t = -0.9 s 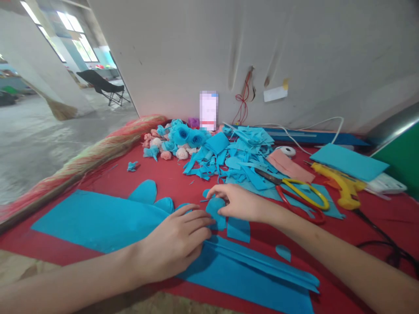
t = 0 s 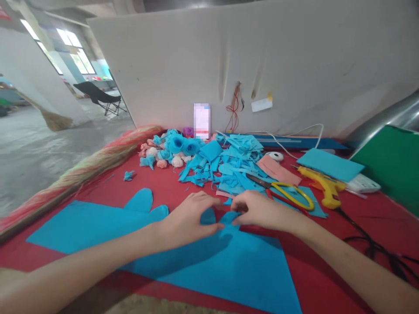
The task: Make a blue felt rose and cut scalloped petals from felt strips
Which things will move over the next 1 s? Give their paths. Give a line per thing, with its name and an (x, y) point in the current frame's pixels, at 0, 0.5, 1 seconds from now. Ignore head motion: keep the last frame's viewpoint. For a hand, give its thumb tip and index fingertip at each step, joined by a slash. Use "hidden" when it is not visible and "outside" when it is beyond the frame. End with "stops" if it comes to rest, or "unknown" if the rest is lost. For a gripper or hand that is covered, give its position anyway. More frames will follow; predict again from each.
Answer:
blue felt petal: (230, 218) (225, 200) (229, 190)
left hand: (219, 227)/(224, 210) (223, 203)/(226, 188) (214, 198)/(229, 179)
right hand: (233, 224)/(236, 221) (252, 179)/(240, 175) (234, 187)/(235, 188)

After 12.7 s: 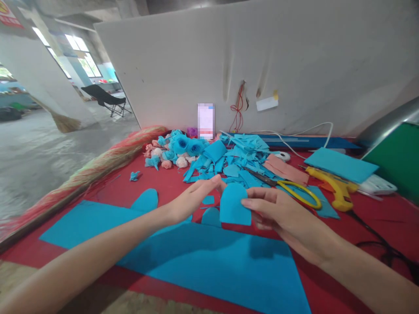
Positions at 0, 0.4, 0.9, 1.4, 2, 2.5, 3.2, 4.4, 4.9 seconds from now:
long blue felt strip: (175, 249) (175, 249) (178, 253) (174, 250) (177, 255) (177, 260) (196, 251) (193, 250) (190, 225)
blue felt petal: (235, 205) (232, 214) (229, 202) (210, 217) (210, 225) (209, 225) (230, 218) (230, 224) (230, 224)
left hand: (222, 179)/(228, 200) (239, 213)/(215, 222) (190, 237)/(203, 232) (193, 239)/(200, 230) (190, 245)/(198, 249) (133, 243)/(151, 240) (153, 264)/(170, 242) (129, 259)/(159, 252) (61, 224)/(90, 208)
right hand: (236, 205)/(244, 206) (238, 206)/(240, 203) (237, 195)/(238, 195) (218, 208)/(218, 209) (219, 218)/(217, 217) (220, 217)/(217, 224) (240, 212)/(234, 216) (277, 291)/(252, 265) unknown

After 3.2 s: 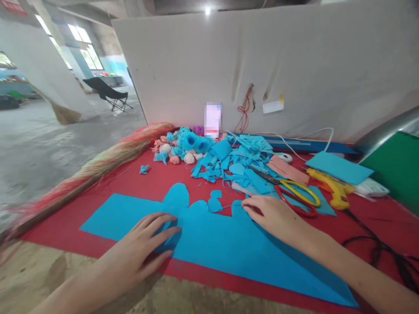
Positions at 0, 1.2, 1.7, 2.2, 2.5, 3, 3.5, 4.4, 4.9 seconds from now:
long blue felt strip: (206, 239) (205, 237) (205, 212) (212, 242) (213, 240) (212, 239) (213, 239) (209, 236) (206, 235)
left hand: (167, 248)/(183, 230) (146, 243)/(172, 238) (98, 204)/(119, 193) unknown
right hand: (248, 205)/(241, 209) (282, 273)/(258, 252) unknown

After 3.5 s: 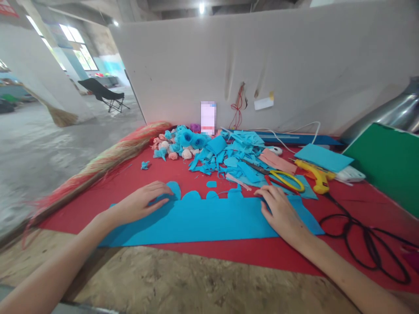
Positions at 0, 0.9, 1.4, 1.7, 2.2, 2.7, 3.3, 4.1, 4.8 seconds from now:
long blue felt strip: (208, 220) (204, 217) (202, 217) (202, 217) (203, 219) (202, 224) (202, 224) (190, 217) (191, 218)
left hand: (166, 200)/(173, 198) (178, 231)/(185, 231) (180, 229)/(183, 232) (180, 229)/(181, 232) (180, 213)/(188, 201) (177, 205)/(181, 206) (176, 207)/(177, 205) (142, 237)/(146, 227) (201, 219)/(211, 211)
right hand: (265, 201)/(255, 196) (247, 231)/(241, 218) (252, 241)/(241, 224) (252, 242)/(240, 226) (252, 212)/(245, 200) (255, 209)/(250, 206) (258, 210)/(257, 210) (269, 227)/(258, 229) (254, 215)/(245, 204)

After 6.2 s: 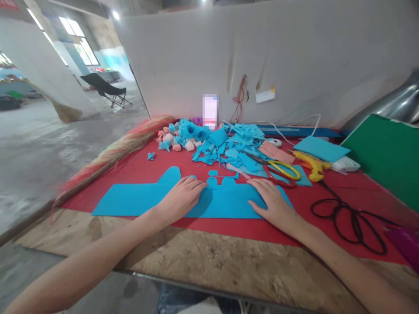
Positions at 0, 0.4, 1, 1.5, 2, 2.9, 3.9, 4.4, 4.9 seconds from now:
long blue felt strip: (191, 201) (187, 199) (178, 197) (173, 195) stops
red and yellow handled scissors: (274, 167) (274, 167) (274, 167) (316, 185) (324, 208) (310, 216) (303, 220) (301, 219) (307, 219)
left hand: (198, 193)/(207, 185) (191, 190)/(202, 184) (180, 187)/(195, 180) (228, 187)/(240, 182) (257, 189)/(260, 188) (260, 179)/(266, 175) (251, 192)/(263, 197) (260, 206)/(269, 199) (260, 205)/(269, 198)
right hand: (250, 199)/(247, 183) (264, 175)/(262, 166) (266, 165)/(267, 157) (305, 176)/(302, 166) (341, 214)/(315, 192) (332, 219)/(296, 202) (330, 223)/(288, 206) (326, 221)/(287, 205) (330, 223)/(294, 207)

